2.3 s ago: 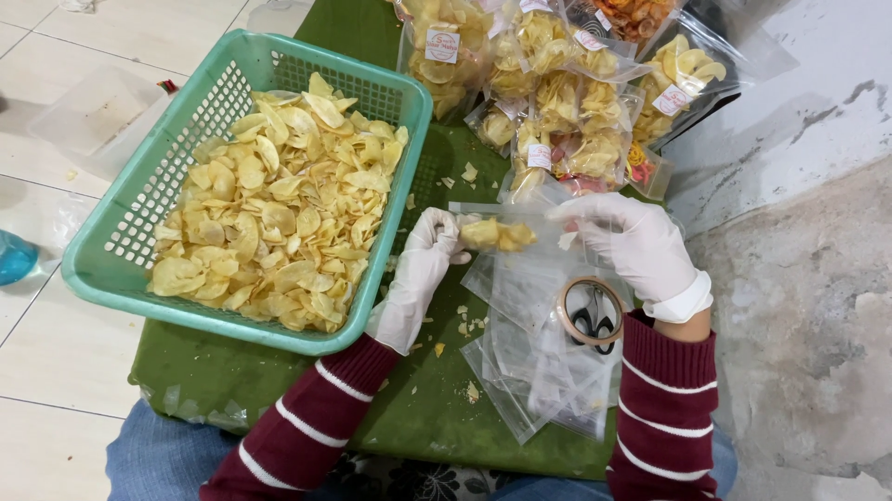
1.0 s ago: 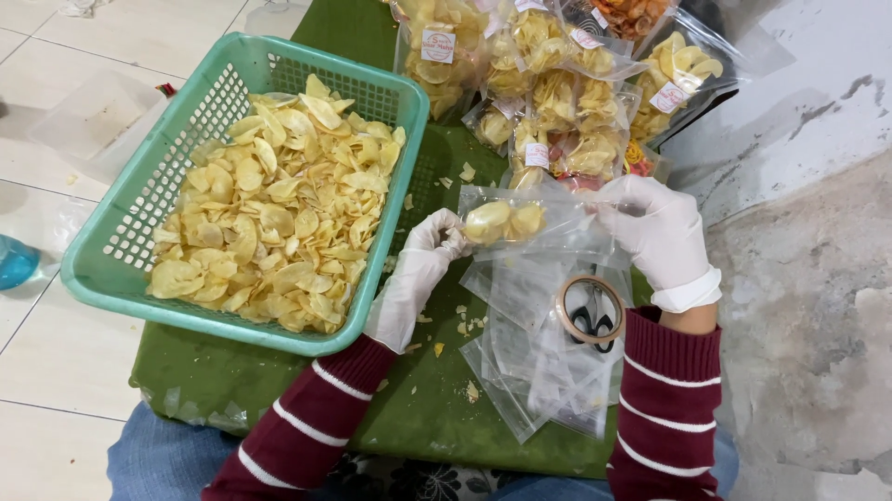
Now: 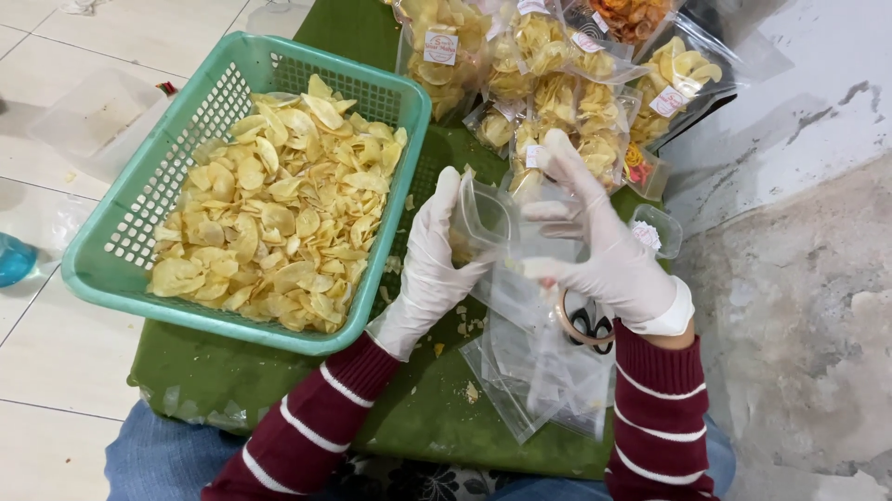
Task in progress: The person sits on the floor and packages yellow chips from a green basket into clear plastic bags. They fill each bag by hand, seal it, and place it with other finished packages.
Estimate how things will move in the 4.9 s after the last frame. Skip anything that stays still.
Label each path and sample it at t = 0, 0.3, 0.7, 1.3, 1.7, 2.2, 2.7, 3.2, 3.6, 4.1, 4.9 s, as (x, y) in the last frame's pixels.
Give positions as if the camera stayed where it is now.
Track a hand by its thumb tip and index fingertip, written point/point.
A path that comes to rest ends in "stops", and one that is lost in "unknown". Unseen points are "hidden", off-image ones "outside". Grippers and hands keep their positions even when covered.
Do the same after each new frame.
clear plastic bag with chips: (484, 225) (510, 239) (500, 232) (488, 227) (491, 227) (493, 227) (496, 227) (502, 226) (506, 230) (499, 233) (496, 227)
handful of yellow chips: hidden hidden hidden hidden hidden hidden (348, 188) (502, 182) (505, 215) (499, 220) hidden
left hand: (503, 249)/(446, 166) (516, 281)/(491, 188) (507, 266)/(474, 184) (416, 211)/(421, 161) (320, 292)/(326, 228) (342, 272)/(336, 220) (343, 198)/(379, 154) (475, 188)/(520, 155) (507, 218)/(521, 192) (502, 214)/(511, 181) (403, 263)/(413, 264)
right hand: (511, 276)/(551, 143) (476, 302)/(514, 142) (476, 264)/(503, 164) (465, 256)/(499, 166) (461, 255)/(498, 162) (467, 257)/(495, 164) (463, 251)/(496, 163) (466, 251)/(489, 178) (463, 253)/(491, 178) (461, 250)/(490, 166) (464, 252)/(496, 162)

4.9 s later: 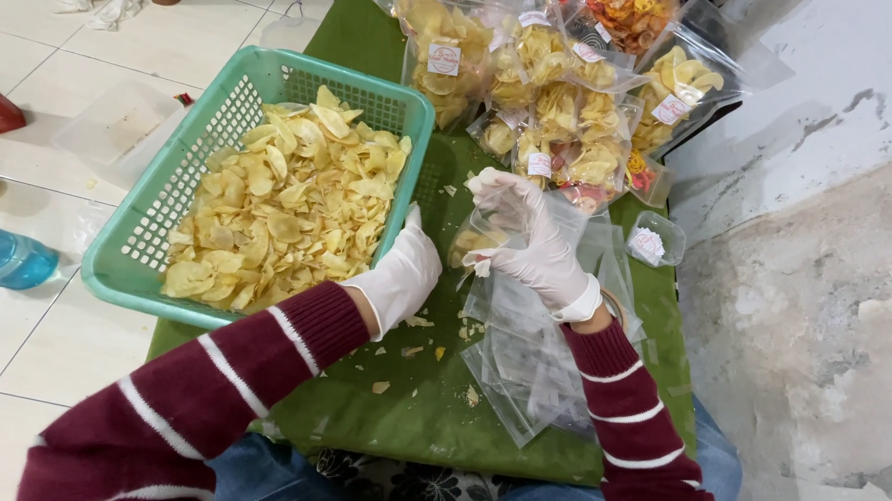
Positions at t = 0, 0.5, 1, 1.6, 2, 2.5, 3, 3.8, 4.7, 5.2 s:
handful of yellow chips: hidden hidden hidden hidden hidden (309, 232) (388, 164) (513, 219) hidden hidden
left hand: (405, 268)/(415, 269) (410, 243)/(420, 255) (485, 182)/(492, 184) (348, 202)/(360, 161) (286, 258)/(292, 200) (307, 266)/(320, 215) (389, 183)/(409, 164) (507, 216)/(514, 200) (279, 210)/(269, 150) (270, 202)/(270, 165)

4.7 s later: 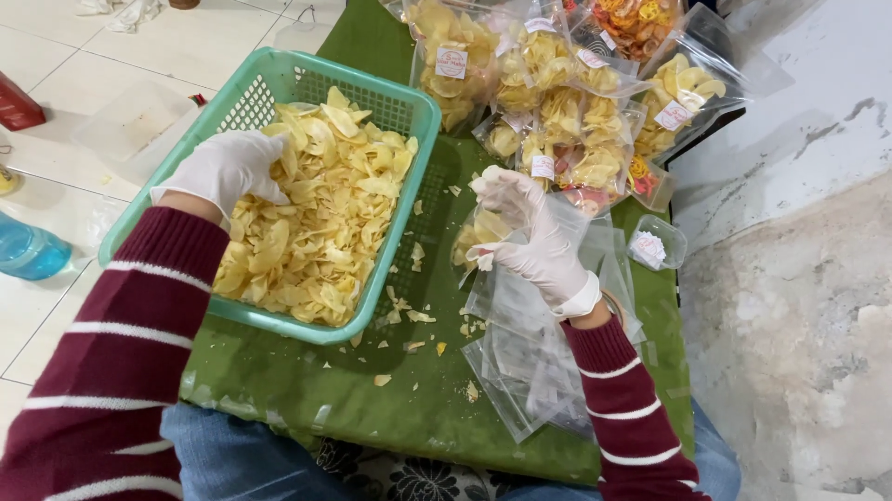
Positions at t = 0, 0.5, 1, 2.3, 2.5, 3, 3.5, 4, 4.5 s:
handful of yellow chips: hidden (285, 163) (428, 131) hidden hidden hidden hidden hidden hidden
handful of yellow chips: hidden hidden hidden hidden hidden (382, 169) (368, 133) (517, 203) hidden
left hand: (287, 208)/(279, 149) (278, 200)/(279, 164) (422, 134)/(444, 112) (447, 135)/(452, 127) (364, 169)/(367, 136) (378, 192)/(385, 140) (372, 131)/(384, 124) (517, 196)/(542, 182) (364, 140)/(374, 109)

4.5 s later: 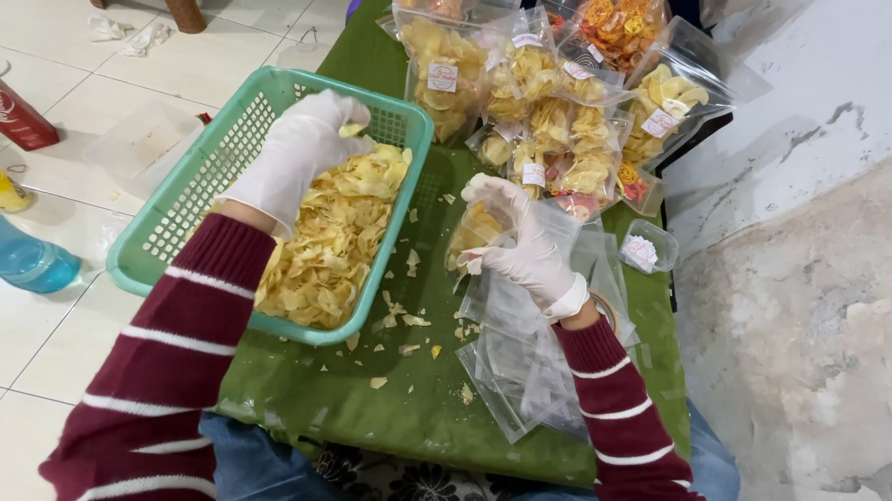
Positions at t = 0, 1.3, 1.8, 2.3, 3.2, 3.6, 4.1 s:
handful of yellow chips: hidden (495, 152) (514, 197) (501, 207) hidden hidden hidden
left hand: (360, 151)/(369, 122) (491, 174)/(490, 143) (496, 211)/(490, 187) (483, 218)/(482, 201) (464, 201)/(465, 187) (502, 256)/(444, 172) (458, 229)/(458, 186)
right hand: (455, 259)/(481, 175) (454, 266)/(482, 189) (445, 262)/(460, 203) (448, 269)/(469, 193) (468, 239)/(503, 153) (438, 270)/(484, 163) (500, 212)/(501, 191)

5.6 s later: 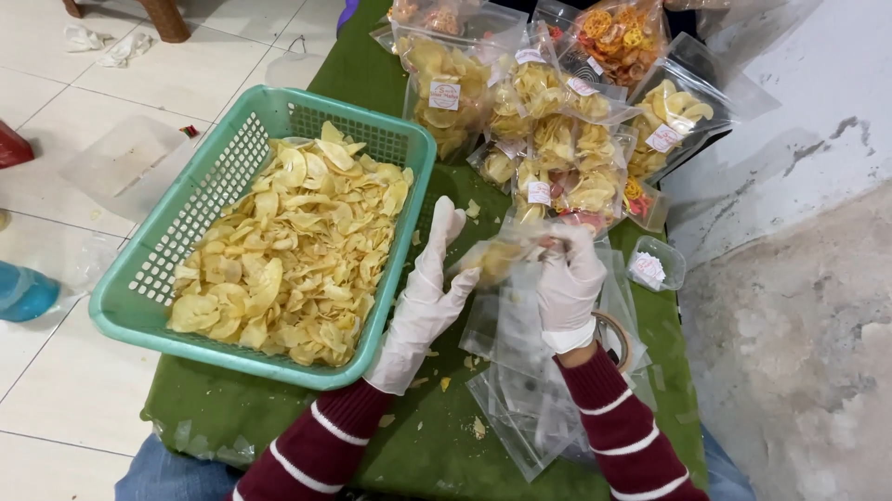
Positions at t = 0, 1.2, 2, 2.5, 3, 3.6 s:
clear plastic bag with chips: (499, 257) (481, 239) (489, 244) (487, 236) (494, 242) (486, 227)
left hand: (476, 266)/(444, 200) (462, 256)/(433, 195) (478, 267)/(444, 201) (472, 264)/(439, 196) (477, 264)/(456, 207) (504, 306)/(479, 250)

